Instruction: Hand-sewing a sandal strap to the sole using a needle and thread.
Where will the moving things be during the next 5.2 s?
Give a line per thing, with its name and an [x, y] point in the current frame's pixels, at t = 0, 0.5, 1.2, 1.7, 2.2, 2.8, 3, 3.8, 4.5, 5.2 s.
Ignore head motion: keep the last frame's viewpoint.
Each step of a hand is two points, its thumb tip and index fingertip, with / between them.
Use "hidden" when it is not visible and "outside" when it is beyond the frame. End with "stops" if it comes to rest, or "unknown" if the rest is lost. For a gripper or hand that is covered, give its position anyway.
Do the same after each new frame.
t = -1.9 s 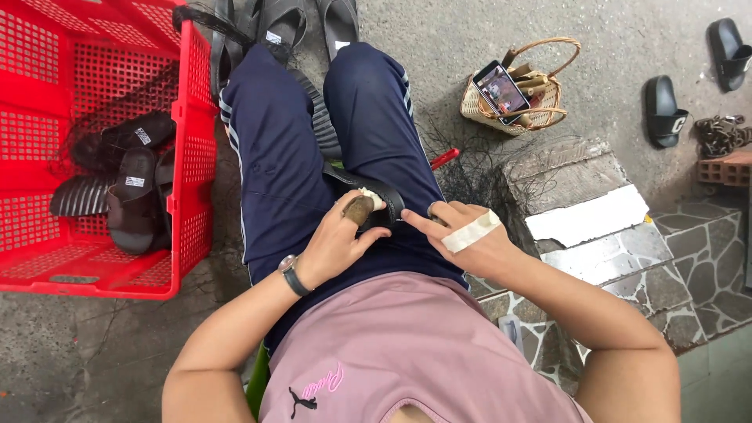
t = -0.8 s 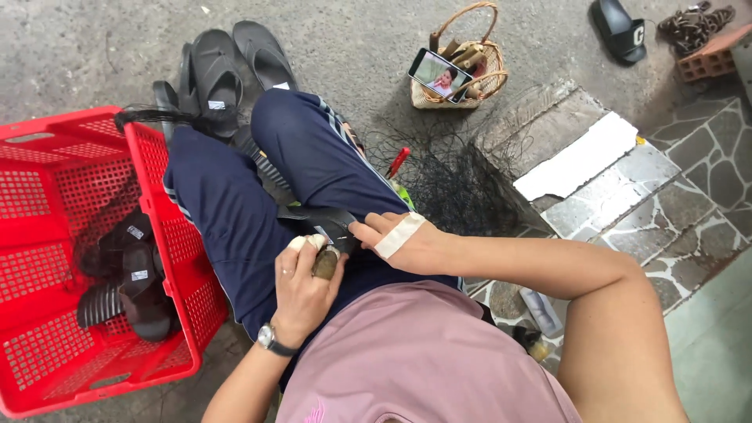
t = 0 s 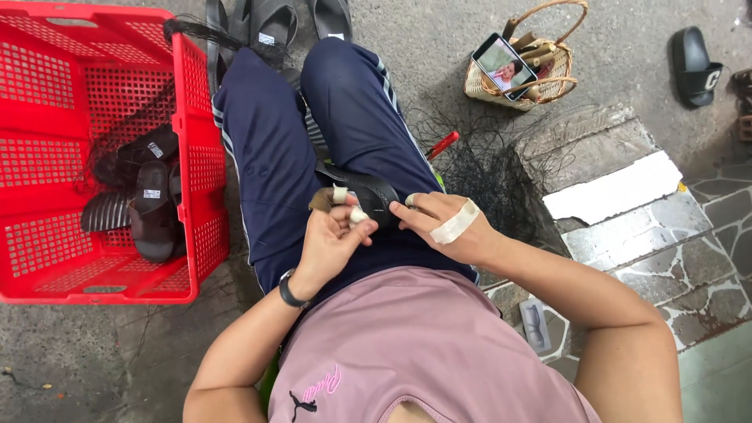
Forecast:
wooden-handled sewing awl: [414, 207] [415, 208] [427, 222] [435, 218] [405, 229] [653, 157] [603, 167] [411, 206] [418, 205] [409, 209]
left hand: [373, 226]/[356, 203] [377, 223]/[359, 193] [393, 230]/[378, 192] [381, 225]/[378, 189] [363, 237]/[358, 197] [218, 182]/[203, 159] [333, 218]/[324, 182] [366, 234]/[363, 232] [380, 226]/[362, 194] [367, 223]/[364, 213]
right hand: [401, 220]/[386, 202] [402, 220]/[384, 202] [406, 237]/[401, 221] [413, 225]/[411, 230] [382, 233]/[372, 233] [750, 101]/[744, 85] [677, 73]/[691, 60] [387, 220]/[369, 194] [414, 211]/[381, 200] [396, 217]/[390, 202]

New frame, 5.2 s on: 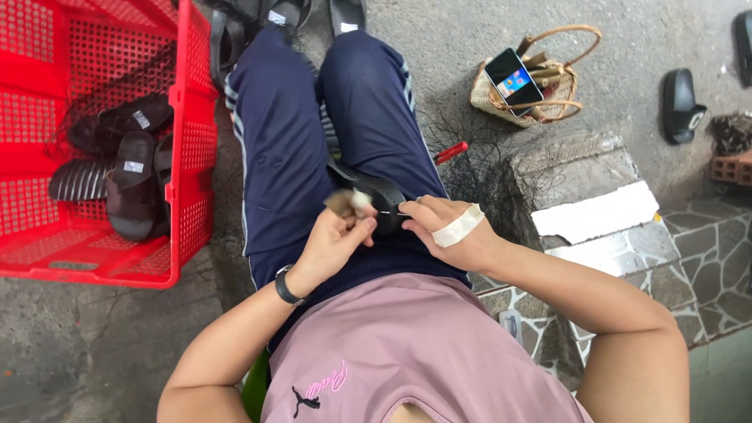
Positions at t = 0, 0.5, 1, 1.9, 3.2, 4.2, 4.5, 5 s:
black sandal with white label: [375, 195] [374, 196] [374, 199] [359, 205] stops
left hand: [375, 224]/[372, 212] [409, 228]/[401, 198] [376, 253]/[374, 241] [271, 188]/[254, 192] [278, 182]/[264, 181] [379, 248]/[354, 239] [362, 230]/[367, 229] [385, 238]/[372, 219]
right hand: [406, 221]/[402, 206] [473, 233]/[434, 214] [392, 239]/[387, 239] [497, 214]/[486, 200] [417, 225]/[400, 215] [400, 221]/[387, 204] [413, 223]/[392, 209] [420, 217]/[386, 207]

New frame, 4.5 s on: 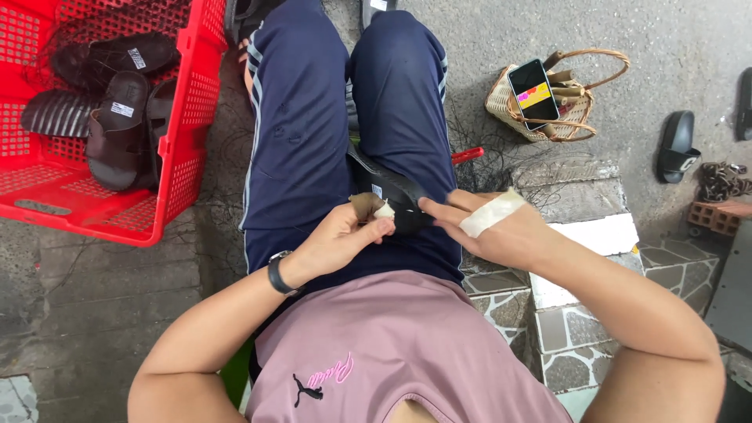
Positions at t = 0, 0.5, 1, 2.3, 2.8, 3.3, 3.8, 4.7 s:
black sandal with white label: [391, 193] [388, 191] [390, 187] [375, 187] [377, 187] [369, 186] [376, 182] [380, 182]
wooden-handled sewing awl: [452, 204] [452, 209] [442, 211] [412, 217] [415, 225] [407, 229] [413, 226] [418, 218]
left hand: [389, 222]/[392, 222] [404, 232]/[392, 211] [411, 230]/[398, 206] [365, 224]/[361, 208] [370, 227]/[366, 210] [362, 230]/[359, 211] [369, 227]/[365, 210] [372, 222]/[368, 207]
right hand: [443, 224]/[424, 206] [448, 218]/[416, 203] [442, 217]/[415, 201] [499, 152]/[532, 127] [502, 158]/[524, 123] [501, 158]/[520, 120] [498, 170]/[518, 134] [430, 226]/[438, 203]

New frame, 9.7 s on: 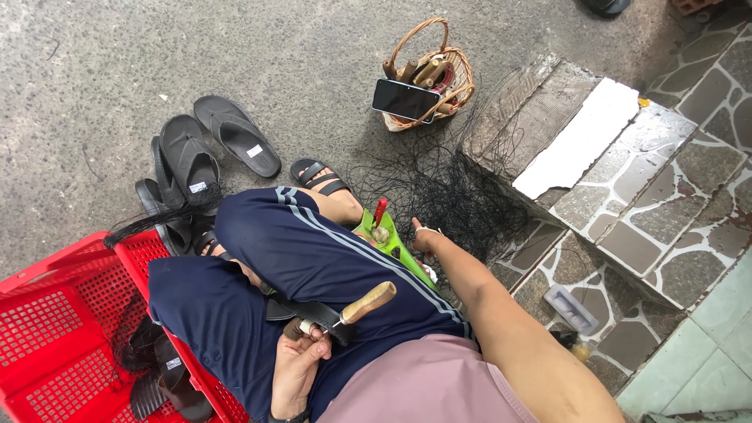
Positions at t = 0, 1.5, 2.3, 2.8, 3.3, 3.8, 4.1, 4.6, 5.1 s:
black sandal with white label: [308, 315] [310, 317] [308, 317] [307, 316] [330, 292] [331, 298] [325, 311] [323, 309] [330, 300]
wooden-handled sewing awl: [367, 303] [363, 313] [362, 308] [360, 299] [387, 265] [370, 300] [372, 295] [390, 287] [370, 293]
left hand: [327, 343]/[318, 335] [325, 347]/[316, 338] [324, 346]/[316, 339] [323, 342]/[317, 336] [320, 309]/[324, 297] [360, 307]/[337, 292] [357, 330]/[335, 306] [356, 325]/[334, 315] [357, 313]/[337, 293]
right hand: [415, 248]/[415, 219] [439, 142]/[443, 102] [438, 213]/[437, 178] [419, 224]/[417, 197] [383, 220]/[369, 216] [364, 308]/[339, 307] [369, 307]/[350, 310] [385, 310]/[370, 296] [354, 312]/[355, 310]

